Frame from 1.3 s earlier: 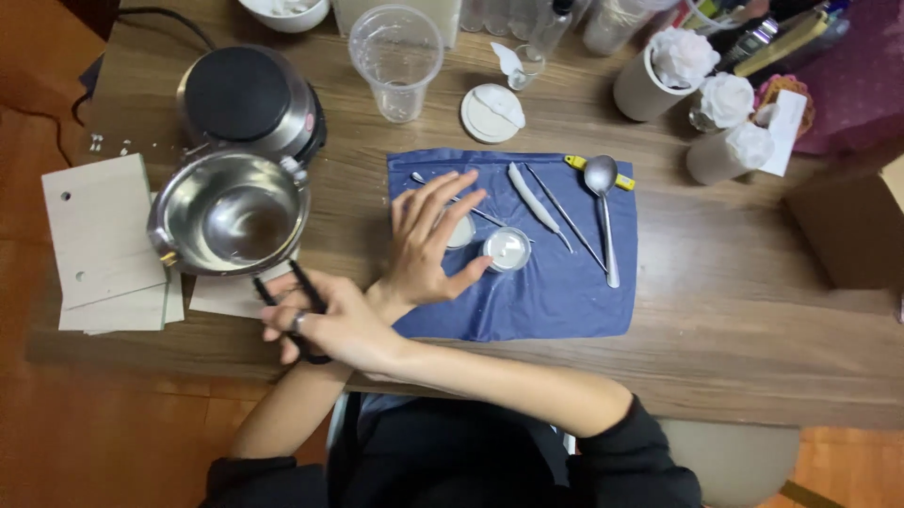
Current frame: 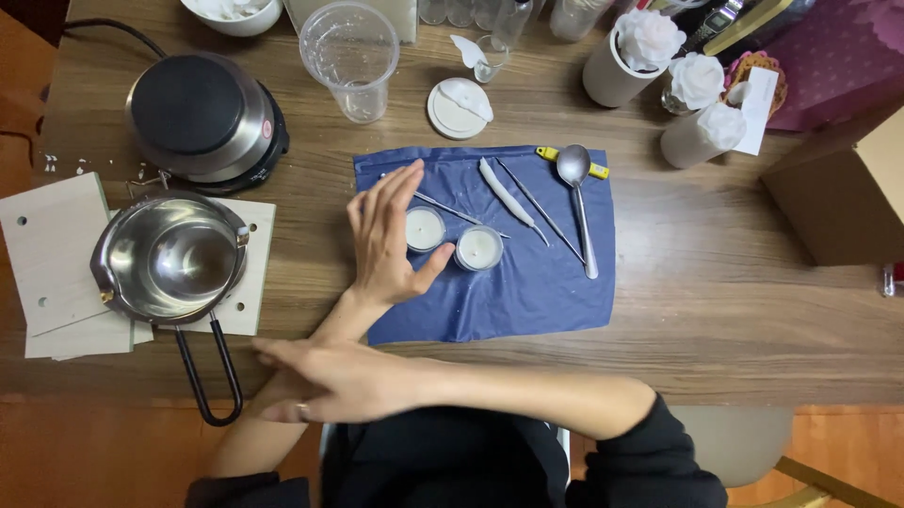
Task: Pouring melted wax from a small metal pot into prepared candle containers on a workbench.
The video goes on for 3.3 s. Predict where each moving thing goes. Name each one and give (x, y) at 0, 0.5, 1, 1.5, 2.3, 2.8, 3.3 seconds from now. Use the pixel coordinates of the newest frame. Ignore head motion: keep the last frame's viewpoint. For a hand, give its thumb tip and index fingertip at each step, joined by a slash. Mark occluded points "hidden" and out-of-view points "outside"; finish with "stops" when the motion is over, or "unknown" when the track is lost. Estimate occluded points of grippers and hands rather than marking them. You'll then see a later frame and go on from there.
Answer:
small glass candle with white wax: (422, 229) (422, 229) (425, 229) (424, 230) (426, 230) (427, 228) (430, 207)
small glass candle with white wax: (479, 248) (479, 248) (480, 250) (479, 251) (480, 250) (482, 249) (497, 220)
left hand: (450, 244)/(421, 173) (441, 267)/(427, 162) (436, 256)/(427, 161) (436, 257)/(429, 163) (437, 255)/(430, 164) (441, 250)/(433, 171) (455, 231)/(428, 148)
right hand: (270, 420)/(253, 340) (495, 275)/(528, 192) (469, 275)/(496, 202) (464, 275)/(484, 202) (466, 274)/(484, 205) (467, 270)/(487, 211) (477, 244)/(506, 186)

